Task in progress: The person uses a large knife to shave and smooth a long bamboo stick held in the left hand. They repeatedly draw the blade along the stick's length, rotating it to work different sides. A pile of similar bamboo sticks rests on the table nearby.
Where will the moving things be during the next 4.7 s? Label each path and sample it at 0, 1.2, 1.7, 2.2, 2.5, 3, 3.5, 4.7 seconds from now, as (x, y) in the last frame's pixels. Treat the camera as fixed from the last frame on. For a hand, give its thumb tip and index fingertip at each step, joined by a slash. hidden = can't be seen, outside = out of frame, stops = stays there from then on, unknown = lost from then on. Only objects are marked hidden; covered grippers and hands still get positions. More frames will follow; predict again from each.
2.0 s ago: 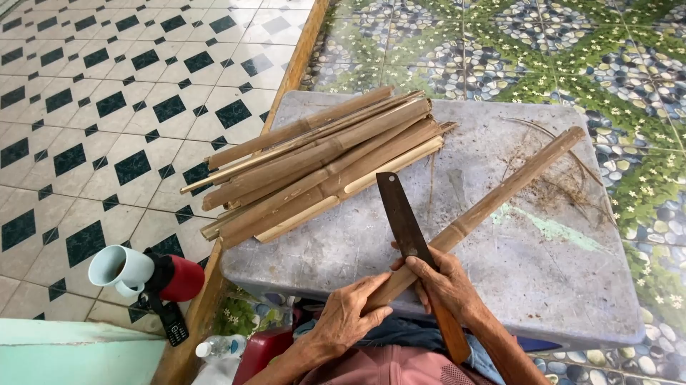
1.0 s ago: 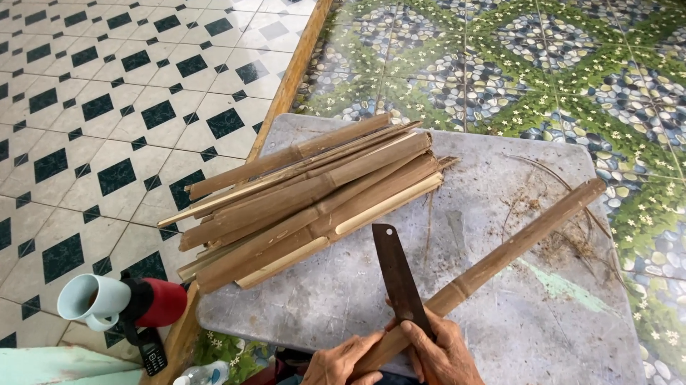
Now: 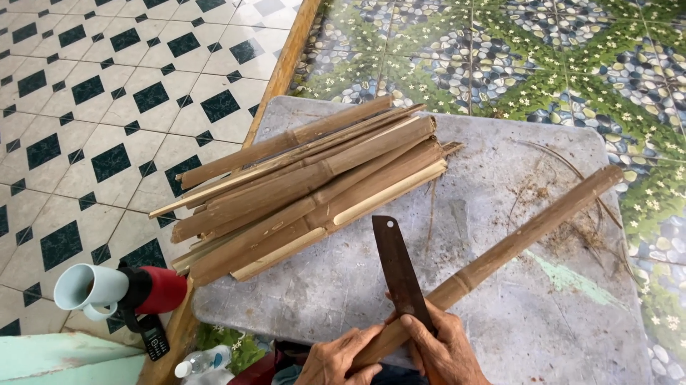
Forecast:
large knife with wooden handle: (411, 307) (413, 330) (437, 322) (433, 325) (422, 351) (449, 323) (461, 311) (471, 307)
long split bamboo stick: (482, 268) (478, 284) (445, 274) (418, 272) (420, 274) (437, 270) (445, 269) (456, 267)
left hand: (378, 363)/(381, 323) (380, 384)/(381, 332) (370, 374)/(374, 331) (365, 370)/(370, 325) (366, 371)/(374, 323) (364, 375)/(376, 332) (365, 380)/(377, 330) (369, 378)/(374, 327)
right hand: (401, 312)/(385, 309) (403, 332)/(382, 316) (430, 336)/(417, 320) (429, 344)/(426, 291) (418, 368)/(417, 316) (445, 347)/(449, 302) (459, 339)/(467, 289) (472, 329)/(479, 288)

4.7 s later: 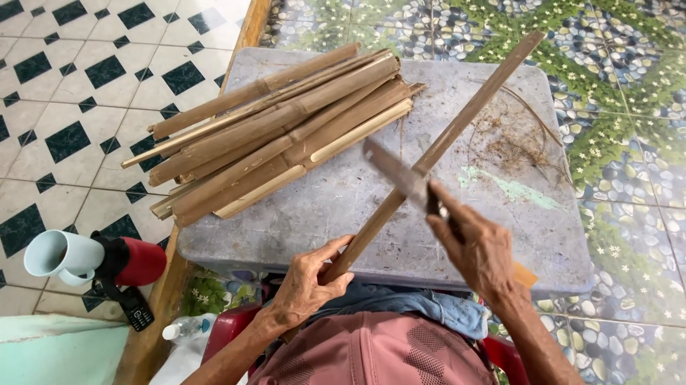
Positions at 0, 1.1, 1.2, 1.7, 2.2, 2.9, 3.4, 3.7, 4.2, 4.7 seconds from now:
large knife with wooden handle: (434, 203) (432, 219) (422, 225) (403, 246) (385, 248) (411, 233) (534, 147) (458, 201) (517, 139) (605, 143)
long split bamboo stick: (420, 171) (423, 186) (415, 188) (410, 188) (394, 177) (402, 184) (414, 201) (404, 200) (404, 201) (432, 213)
left hand: (350, 277)/(352, 234) (337, 273)/(343, 229) (338, 272)/(343, 230) (342, 274)/(345, 232) (341, 267)/(345, 233) (351, 274)/(355, 237) (353, 284)/(355, 242) (354, 279)/(361, 244) (355, 280)/(367, 245) (358, 294)/(365, 259)
right hand: (436, 221)/(441, 186) (442, 217)/(413, 206) (430, 225)/(405, 204) (400, 251)/(397, 211) (381, 263)/(383, 224) (410, 243)/(416, 206) (529, 157)/(544, 136) (453, 220)/(462, 181) (512, 152)/(526, 128) (604, 156)/(608, 138)

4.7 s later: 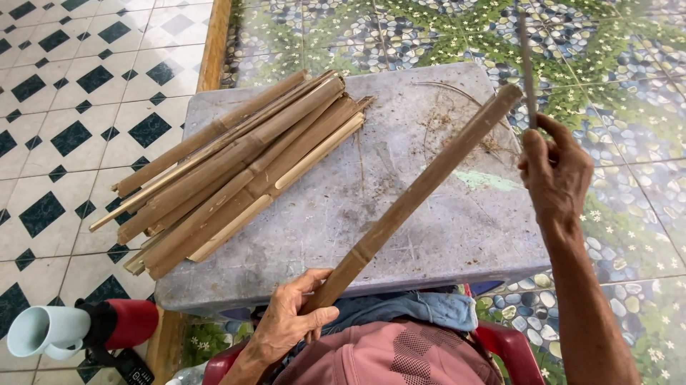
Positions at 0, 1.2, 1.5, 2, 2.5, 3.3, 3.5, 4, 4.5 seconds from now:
large knife with wooden handle: (534, 123) (516, 138) (505, 134) (446, 192) (425, 209) (461, 169) (480, 139) (451, 174) (428, 193)
long split bamboo stick: (394, 217) (384, 210) (381, 210) (367, 215) (372, 218) (382, 222) (384, 222) (358, 213) (361, 210)
left hand: (337, 310)/(341, 275) (333, 296)/(334, 292) (335, 295)/(337, 291) (330, 299)/(342, 268) (328, 305)/(339, 263) (329, 303)/(342, 266) (331, 302)/(345, 266) (324, 289)/(341, 261) (325, 292)/(329, 254)
right hand: (535, 135)/(537, 118) (507, 146)/(522, 118) (493, 143)/(510, 116) (445, 206)/(453, 177) (425, 229)/(429, 193) (456, 181)/(465, 158) (475, 148)/(486, 132) (453, 189)/(455, 166) (421, 209)/(424, 176)

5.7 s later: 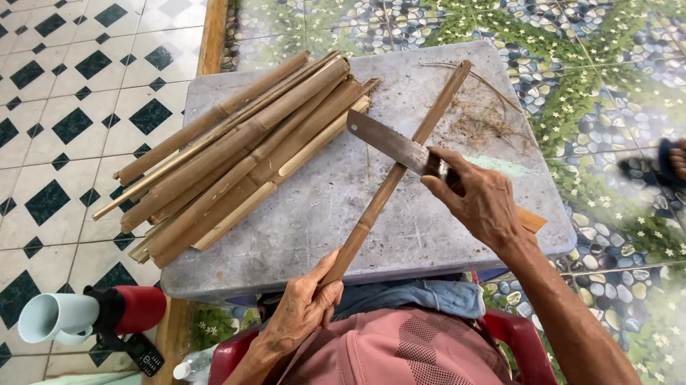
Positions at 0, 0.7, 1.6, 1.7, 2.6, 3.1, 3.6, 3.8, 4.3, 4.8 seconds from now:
large knife with wooden handle: (435, 166) (471, 135) (476, 143) (484, 134) (497, 130) (490, 125) (506, 150) (497, 166) (493, 172) (491, 172)
long split bamboo stick: (378, 202) (387, 206) (392, 209) (394, 211) (392, 216) (392, 211) (355, 172) (353, 173) (359, 179) (356, 185)
left hand: (338, 284)/(343, 243) (340, 286)/(347, 247) (343, 291)/(346, 251) (344, 292)/(348, 253) (344, 290)/(352, 253) (342, 288)/(350, 252) (321, 264)/(323, 233) (320, 265)/(322, 230) (325, 268)/(324, 234) (325, 269)/(324, 233)
right hand: (427, 181)/(435, 150) (465, 146)/(475, 123) (468, 153)/(476, 133) (480, 147)/(491, 127) (492, 138)/(502, 125) (482, 133)/(495, 111) (496, 160)/(511, 137) (480, 174)/(499, 145) (474, 179)/(492, 151) (473, 180)/(492, 150)

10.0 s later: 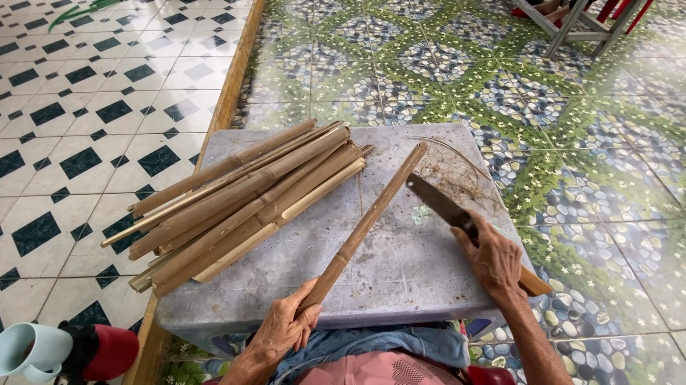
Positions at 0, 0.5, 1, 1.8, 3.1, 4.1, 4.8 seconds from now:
large knife with wooden handle: (468, 226) (440, 226) (398, 252) (392, 244) (393, 243) (430, 216) (440, 200)
long split bamboo stick: (358, 235) (373, 239) (371, 227) (365, 227) (364, 225) (373, 231) (371, 235)
left hand: (320, 309)/(323, 274) (321, 310)/(328, 279) (319, 307)/(331, 290) (316, 305)/(327, 296) (312, 302)/(318, 283) (319, 308)/(327, 288) (318, 310)/(323, 285)
right hand: (456, 233)/(469, 208) (435, 237)/(443, 211) (395, 266)/(398, 236) (393, 257)/(393, 231) (386, 258)/(390, 231) (421, 226)/(431, 201) (435, 212)/(446, 190)

